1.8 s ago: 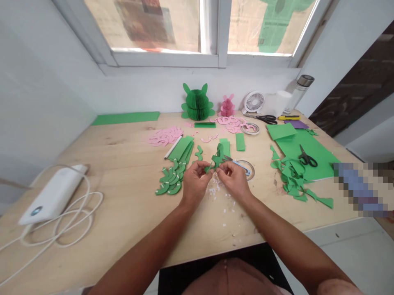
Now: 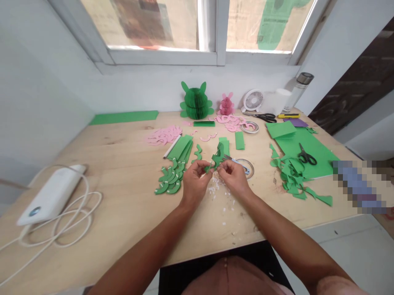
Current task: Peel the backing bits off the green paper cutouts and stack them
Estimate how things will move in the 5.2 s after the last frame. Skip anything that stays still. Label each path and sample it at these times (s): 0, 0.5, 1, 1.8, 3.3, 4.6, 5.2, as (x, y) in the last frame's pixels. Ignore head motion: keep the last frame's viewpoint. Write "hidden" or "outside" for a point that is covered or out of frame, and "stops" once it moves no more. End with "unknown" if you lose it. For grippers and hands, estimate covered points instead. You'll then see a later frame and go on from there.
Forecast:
curved green paper cutout: (217, 158) (217, 158) (219, 158) (216, 158) (216, 158) (215, 165) (213, 168)

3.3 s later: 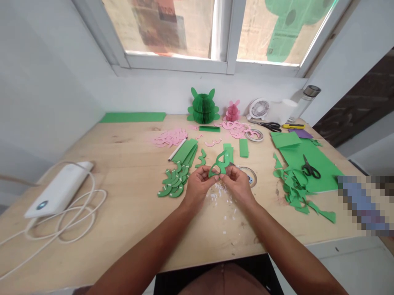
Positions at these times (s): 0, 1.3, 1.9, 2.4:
curved green paper cutout: (220, 166) (219, 172) (217, 175) (219, 178)

